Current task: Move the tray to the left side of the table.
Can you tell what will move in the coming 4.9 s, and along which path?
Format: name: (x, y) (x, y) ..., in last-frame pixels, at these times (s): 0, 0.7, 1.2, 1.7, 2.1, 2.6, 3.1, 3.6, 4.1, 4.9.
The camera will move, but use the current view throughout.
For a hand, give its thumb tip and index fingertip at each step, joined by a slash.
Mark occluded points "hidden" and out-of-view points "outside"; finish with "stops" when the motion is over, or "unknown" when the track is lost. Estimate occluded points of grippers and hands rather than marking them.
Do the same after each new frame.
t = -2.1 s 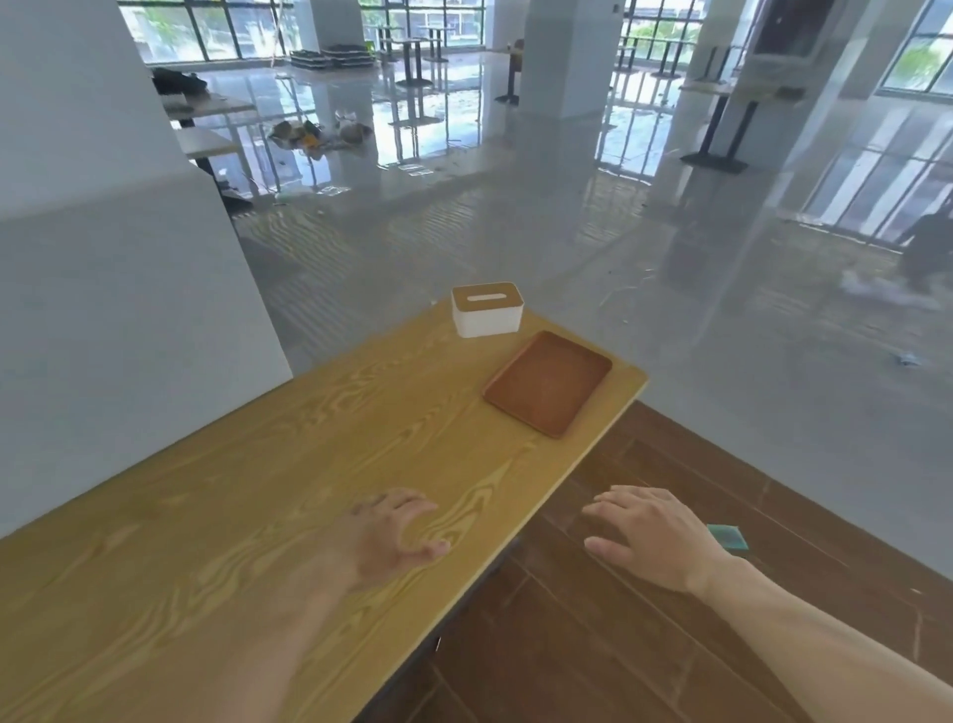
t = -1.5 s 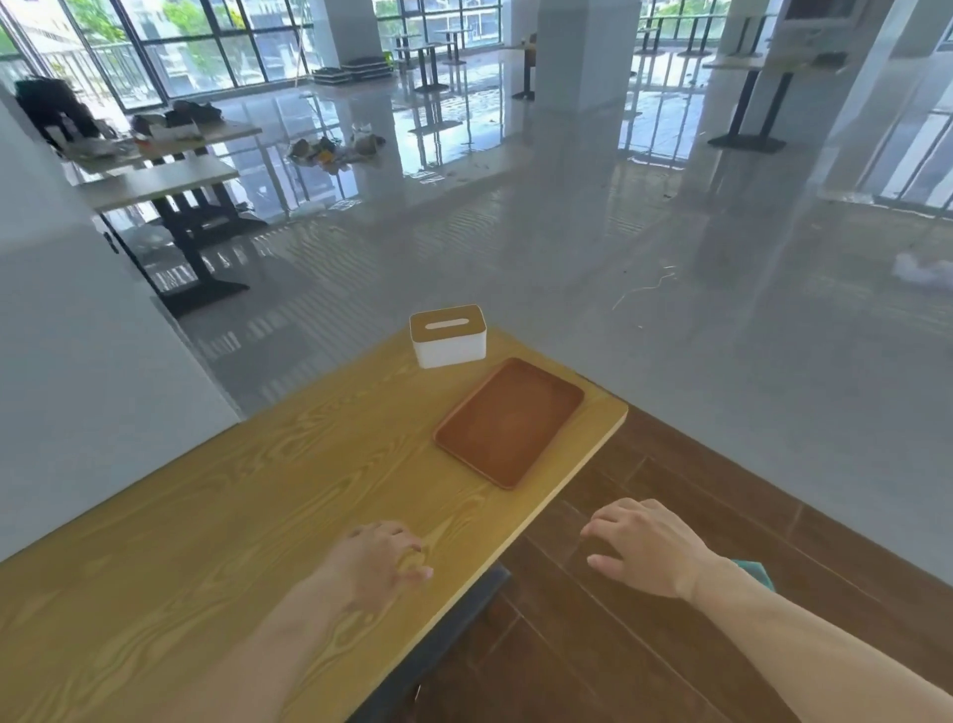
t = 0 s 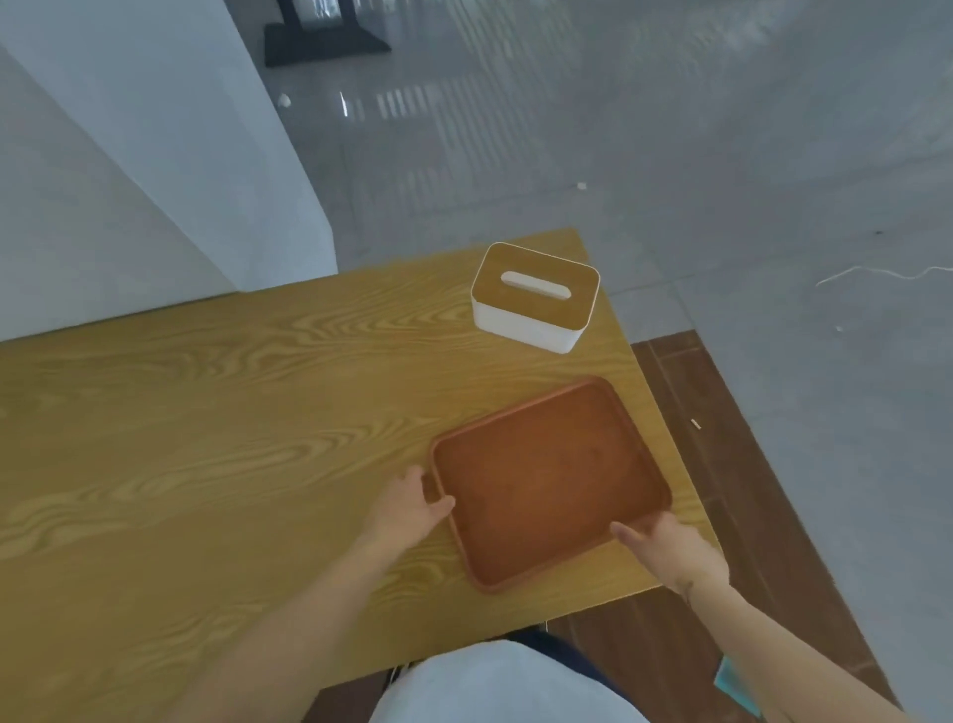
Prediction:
brown wooden tray: (548, 482) (547, 478) (485, 508) (335, 584) outside outside (54, 548) (118, 452) (145, 394) (146, 387)
left hand: (452, 495)/(421, 472) (425, 485)/(414, 470) (345, 538)/(304, 519) (190, 668)/(115, 663) outside outside outside (35, 475)/outside (85, 402)/(76, 377) (77, 406)/(60, 387)
right hand: (616, 519)/(655, 534) (614, 533)/(633, 509) (566, 550)/(587, 508) (448, 582)/(469, 523) (271, 686)/(302, 599) (163, 709)/(204, 626) (174, 563)/(230, 496) (196, 492)/(268, 431) (188, 440)/(281, 403) (225, 444)/(280, 394)

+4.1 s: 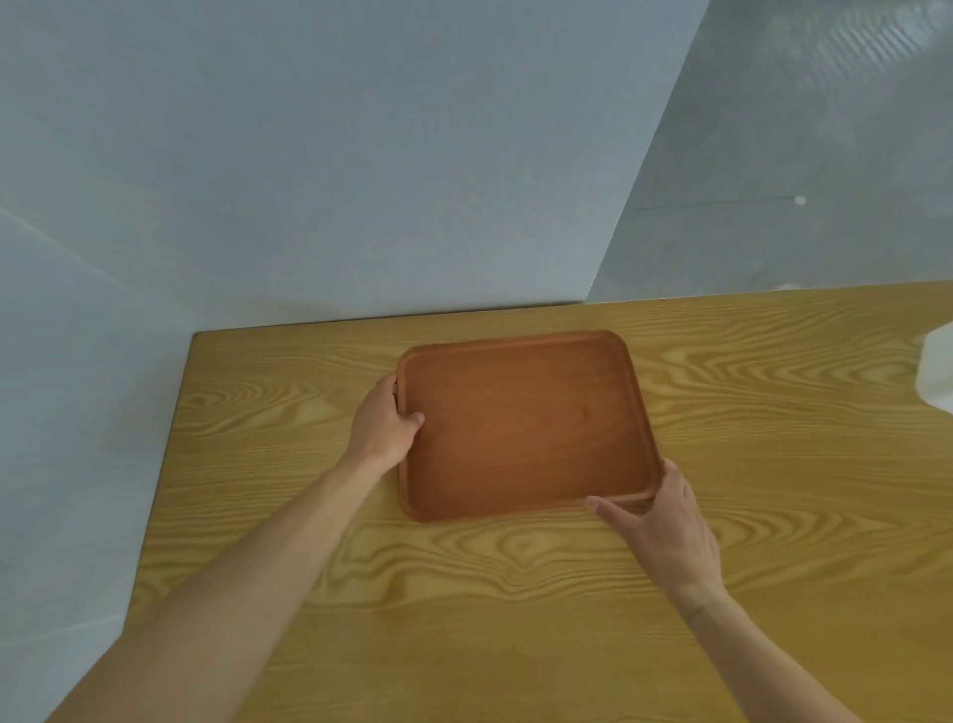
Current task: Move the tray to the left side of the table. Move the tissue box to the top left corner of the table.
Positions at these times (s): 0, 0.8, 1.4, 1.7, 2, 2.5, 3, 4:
brown wooden tray: (526, 425) (523, 417) (516, 406) (511, 387) (509, 382) (516, 380) (508, 380) (495, 361)
left hand: (423, 412)/(405, 377) (421, 419)/(390, 388) (435, 500)/(386, 431) (427, 473)/(382, 406) (424, 468)/(380, 403) (427, 466)/(387, 400) (420, 467)/(377, 400) (509, 458)/(499, 405)
right hand: (584, 497)/(665, 458) (605, 504)/(662, 446) (606, 481)/(651, 427) (599, 463)/(641, 408) (598, 458)/(639, 404) (600, 456)/(644, 404) (596, 455)/(635, 403) (683, 495)/(684, 452)

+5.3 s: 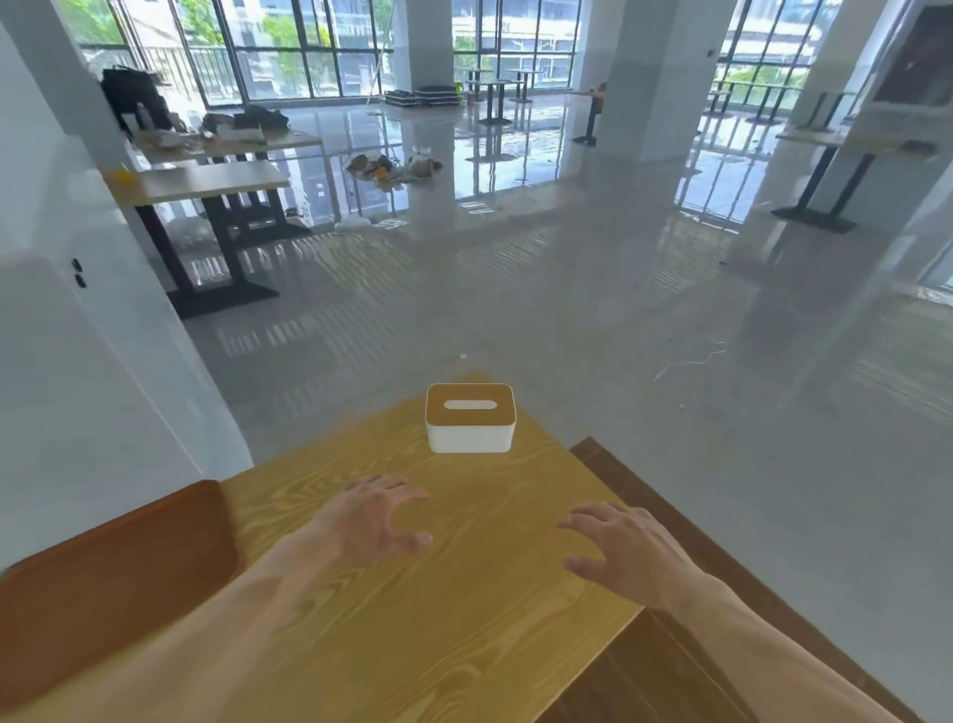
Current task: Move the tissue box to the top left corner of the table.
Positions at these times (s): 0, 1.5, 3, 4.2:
white tissue box with wooden lid: (471, 416) (465, 410) (194, 700) outside
left hand: (429, 529)/(426, 486) (451, 436)/(449, 381) outside/(78, 709) outside
right hand: (555, 543)/(549, 502) (482, 433)/(478, 378) (269, 705)/(157, 635) outside

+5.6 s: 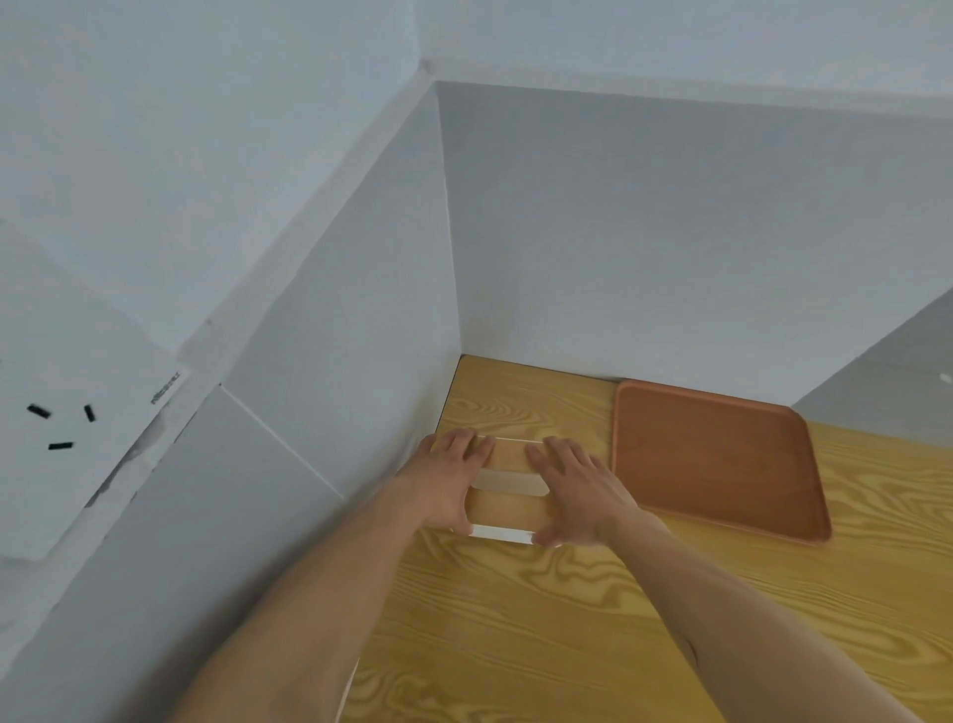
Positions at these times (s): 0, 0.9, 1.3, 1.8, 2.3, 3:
white tissue box with wooden lid: (506, 489) (503, 488) (503, 482) (501, 431) (500, 380) (500, 366)
left hand: (471, 528)/(489, 433) (489, 567)/(476, 494) (499, 584)/(484, 506) (494, 514)/(483, 441) (485, 451)/(483, 387) (487, 439)/(482, 373)
right hand: (532, 537)/(529, 440) (521, 570)/(531, 497) (531, 582)/(535, 517) (530, 509)/(524, 451) (525, 447)/(517, 398) (521, 432)/(515, 384)

